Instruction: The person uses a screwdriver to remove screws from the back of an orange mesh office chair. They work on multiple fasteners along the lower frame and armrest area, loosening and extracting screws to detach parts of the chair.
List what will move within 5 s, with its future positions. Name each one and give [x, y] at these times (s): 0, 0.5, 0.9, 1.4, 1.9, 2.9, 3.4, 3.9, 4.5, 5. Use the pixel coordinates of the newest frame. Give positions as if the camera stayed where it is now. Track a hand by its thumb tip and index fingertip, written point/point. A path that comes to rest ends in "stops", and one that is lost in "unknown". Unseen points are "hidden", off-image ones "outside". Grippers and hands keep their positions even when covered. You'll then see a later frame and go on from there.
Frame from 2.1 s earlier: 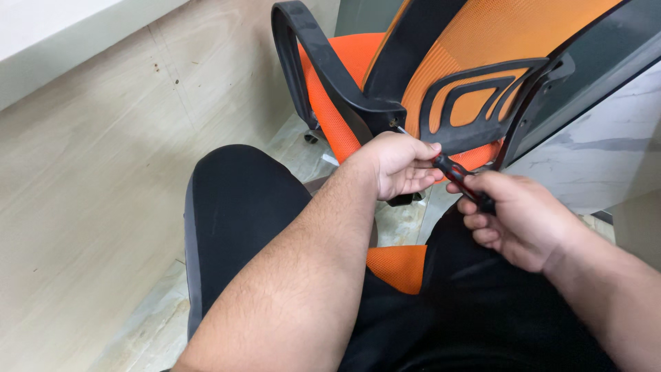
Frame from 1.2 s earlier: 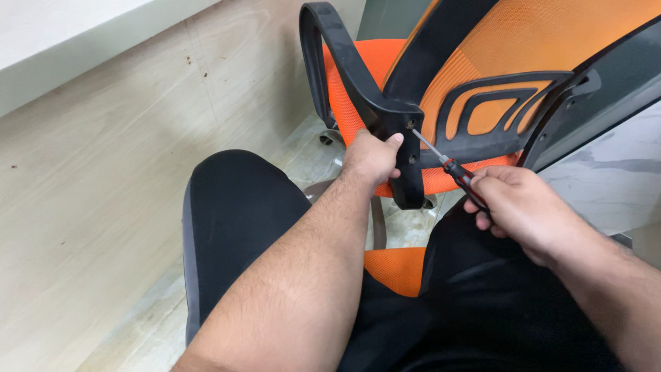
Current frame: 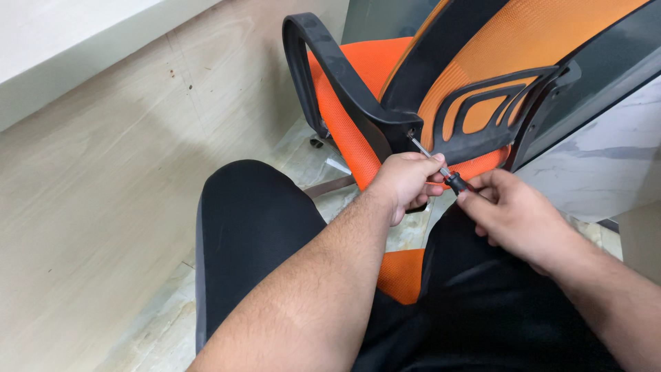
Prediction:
left hand: [441, 156]/[443, 170] [443, 157]/[447, 169] [445, 158]/[450, 169] [447, 155]/[453, 166] [436, 152]/[444, 163] [440, 156]/[446, 162] [402, 126]/[389, 156] [403, 137]/[370, 150] [428, 140]/[435, 172] [445, 156]/[445, 171]
right hand: [460, 198]/[467, 200] [462, 217]/[472, 205] [476, 190]/[468, 204] [480, 184]/[469, 197] [473, 187]/[463, 204] [462, 202]/[461, 221] [465, 191]/[461, 209] [470, 194]/[489, 191] [484, 180]/[475, 203] [471, 187]/[471, 208]

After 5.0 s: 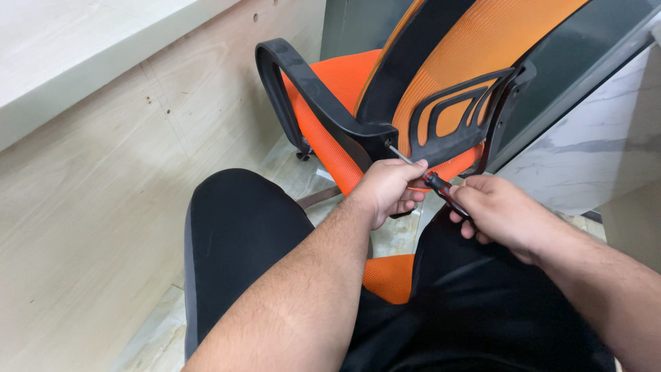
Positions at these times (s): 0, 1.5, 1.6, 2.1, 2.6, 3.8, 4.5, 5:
right hand: [449, 188]/[451, 209] [453, 196]/[442, 213] [447, 200]/[446, 212] [456, 201]/[449, 216] [457, 199]/[441, 215] [448, 207]/[457, 205] [450, 204]/[447, 220] [444, 214]/[457, 192]

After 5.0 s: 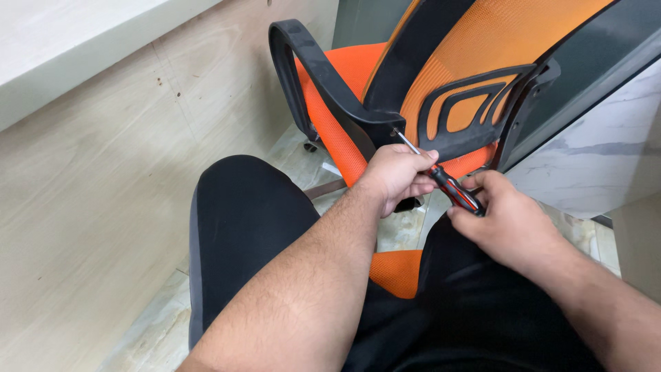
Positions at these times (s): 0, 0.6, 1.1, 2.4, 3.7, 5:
left hand: [435, 151]/[435, 159] [435, 149]/[433, 160] [427, 150]/[428, 160] [438, 146]/[436, 163] [389, 123]/[348, 147] [399, 139]/[401, 173]
right hand: [454, 212]/[469, 190] [462, 202]/[463, 211] [458, 197]/[453, 210] [460, 212]/[474, 198] [462, 186]/[458, 206] [457, 209]/[467, 198]

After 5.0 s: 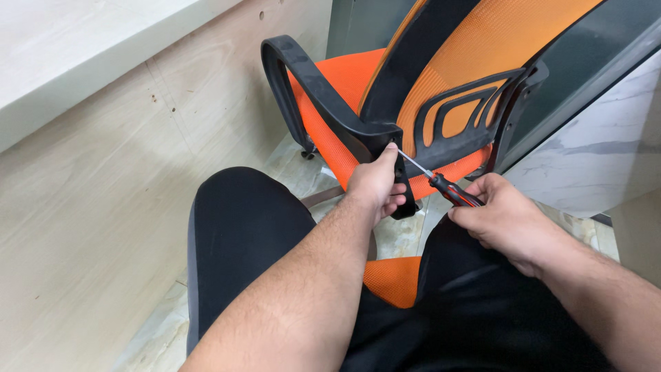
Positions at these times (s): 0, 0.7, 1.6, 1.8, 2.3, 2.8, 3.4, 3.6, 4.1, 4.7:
left hand: [394, 146]/[397, 179] [425, 157]/[426, 173] [429, 158]/[431, 170] [433, 160]/[431, 171] [433, 162]/[431, 171] [436, 162]/[431, 176] [433, 160]/[432, 172] [433, 161]/[434, 170] [437, 162]/[436, 173] [432, 159]/[429, 173]
right hand: [453, 214]/[462, 202] [455, 186]/[444, 207] [456, 192]/[445, 206] [450, 220]/[465, 203] [450, 216]/[467, 192] [455, 220]/[467, 203] [456, 200]/[450, 212] [456, 199]/[449, 216] [454, 219]/[466, 204] [451, 214]/[461, 203]

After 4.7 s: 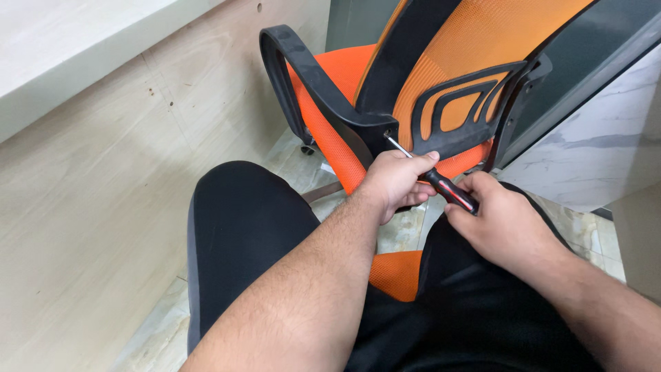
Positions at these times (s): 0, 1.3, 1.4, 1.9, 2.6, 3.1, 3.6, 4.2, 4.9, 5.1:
left hand: [434, 154]/[431, 168] [429, 154]/[429, 165] [431, 153]/[428, 167] [429, 154]/[430, 168] [428, 154]/[426, 168] [436, 155]/[434, 171] [442, 157]/[432, 175] [445, 160]/[440, 181] stops
right hand: [453, 209]/[463, 199] [451, 210]/[469, 183] [456, 208]/[471, 199] [456, 203]/[454, 204] [456, 193]/[452, 208] [447, 211]/[458, 198] [447, 216]/[463, 197] [454, 202]/[464, 211] [463, 189]/[446, 206] [448, 211]/[459, 201]

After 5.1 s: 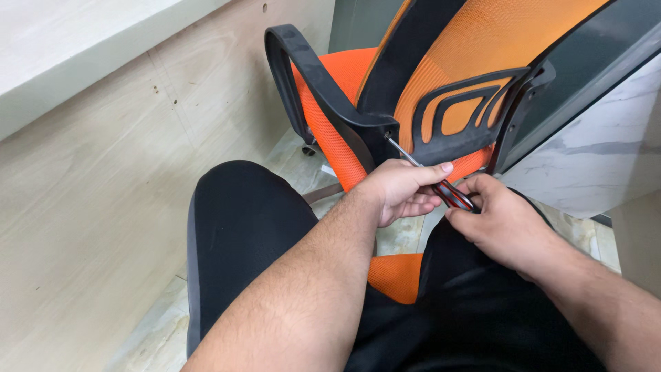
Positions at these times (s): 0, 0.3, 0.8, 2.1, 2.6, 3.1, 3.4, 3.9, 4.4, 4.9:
left hand: [450, 165]/[444, 186] [448, 163]/[443, 184] [448, 165]/[439, 186] [430, 153]/[429, 174] [424, 151]/[425, 165] [425, 150]/[428, 161] [430, 153]/[425, 171] [427, 148]/[427, 165] [428, 151]/[429, 166] [432, 152]/[433, 166]
right hand: [448, 213]/[460, 203] [458, 196]/[450, 202] [457, 197]/[450, 207] [451, 186]/[441, 201] [463, 185]/[452, 203] [462, 183]/[451, 201] [457, 206]/[469, 192] [461, 204]/[474, 199] [462, 199]/[467, 206] [455, 200]/[465, 197]

